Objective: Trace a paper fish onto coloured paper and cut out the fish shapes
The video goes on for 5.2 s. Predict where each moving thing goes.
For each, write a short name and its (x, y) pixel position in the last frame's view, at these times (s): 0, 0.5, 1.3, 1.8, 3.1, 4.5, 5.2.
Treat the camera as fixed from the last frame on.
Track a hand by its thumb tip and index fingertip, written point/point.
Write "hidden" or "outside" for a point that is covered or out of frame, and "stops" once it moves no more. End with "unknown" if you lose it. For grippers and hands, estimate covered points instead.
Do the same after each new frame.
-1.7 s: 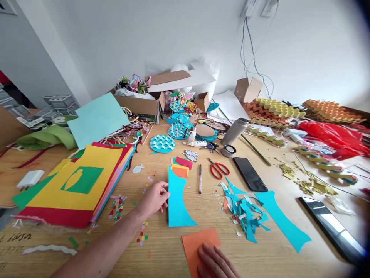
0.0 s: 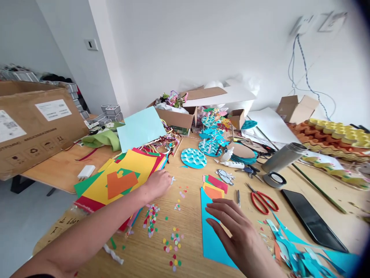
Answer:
small white paper fish template: (172, 179) (184, 188) (209, 209) (216, 230) (216, 249) (212, 224) (212, 224)
left hand: (170, 184)/(168, 185) (172, 182)/(170, 185) (204, 201)/(200, 209) (211, 216)/(212, 219) (200, 267)/(216, 267) (203, 267)/(216, 266) (213, 251)/(213, 240)
right hand: (211, 219)/(203, 210) (231, 229)/(224, 222) (221, 202)/(217, 203) (226, 230)/(225, 229) (222, 246)/(223, 242) (223, 217)/(221, 219) (223, 230)/(218, 221)

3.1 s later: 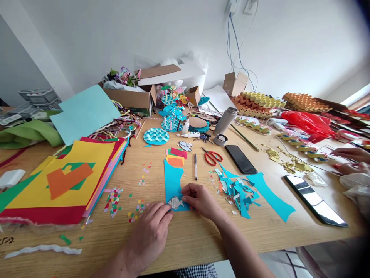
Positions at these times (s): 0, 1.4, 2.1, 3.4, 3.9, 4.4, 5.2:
small white paper fish template: (176, 202) (171, 185) stops
left hand: (162, 220)/(175, 214) (165, 219)/(176, 214) (173, 205)/(174, 197) (176, 204)/(175, 193) (176, 206)/(175, 193) (175, 205)/(175, 193) (175, 205)/(176, 190)
right hand: (181, 198)/(182, 196) (180, 176)/(179, 178) (181, 186)/(177, 181) (181, 182)/(180, 183) (186, 182)/(180, 184) (185, 186)/(175, 185) (185, 184)/(177, 184)

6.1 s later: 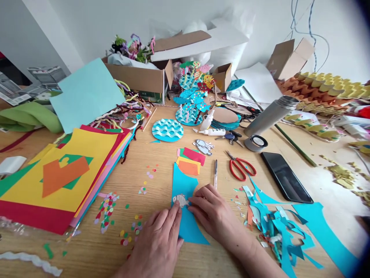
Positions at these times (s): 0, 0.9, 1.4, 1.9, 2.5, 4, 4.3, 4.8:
clear pen with black tip: (215, 175) (215, 175) (217, 182) (239, 178) (194, 187) (189, 185) stops
left hand: (183, 233)/(183, 210) (182, 227)/(185, 208) (186, 228)/(185, 206) (189, 229)/(185, 207) (193, 232)/(186, 207) (191, 230)/(184, 212) (191, 229)/(184, 211) (191, 225)/(184, 209)
right hand: (192, 205)/(189, 206) (196, 202)/(192, 199) (221, 181)/(218, 183) (223, 178)/(225, 183) (182, 185)/(183, 186) (178, 186)/(180, 195) stops

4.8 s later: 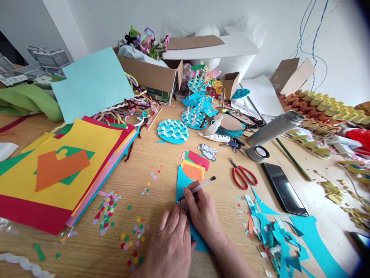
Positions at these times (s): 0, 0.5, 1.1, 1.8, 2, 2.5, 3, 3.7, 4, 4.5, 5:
clear pen with black tip: (197, 188) (197, 188) (200, 188) (202, 188) (202, 187) (205, 188) (206, 187) stops
right hand: (185, 189)/(187, 198) (185, 188)/(187, 196) (188, 188)/(188, 196) (190, 187)/(191, 195) (191, 186)/(192, 195) (191, 190)/(192, 195) (192, 191)/(193, 196) (192, 190)/(194, 196) stops

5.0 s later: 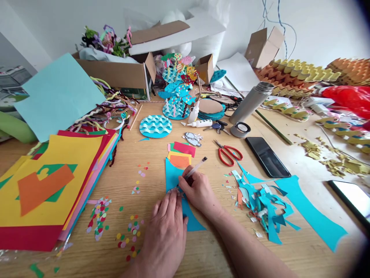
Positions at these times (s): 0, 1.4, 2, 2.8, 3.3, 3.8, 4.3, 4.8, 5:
left hand: (181, 212)/(181, 196) (182, 210)/(181, 194) (180, 207)/(180, 192) (181, 207)/(180, 192) (179, 205)/(182, 194) (171, 203)/(181, 194) stops

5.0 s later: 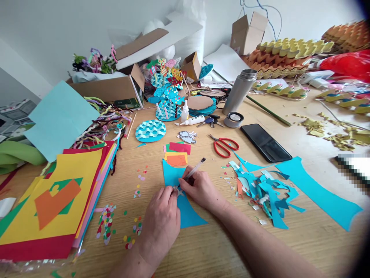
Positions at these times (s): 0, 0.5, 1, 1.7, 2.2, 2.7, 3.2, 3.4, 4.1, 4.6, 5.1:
clear pen with black tip: (192, 171) (191, 173) (192, 172) (191, 173) (192, 172) (192, 173) (193, 171) (194, 171) (196, 173) (199, 173) (200, 174)

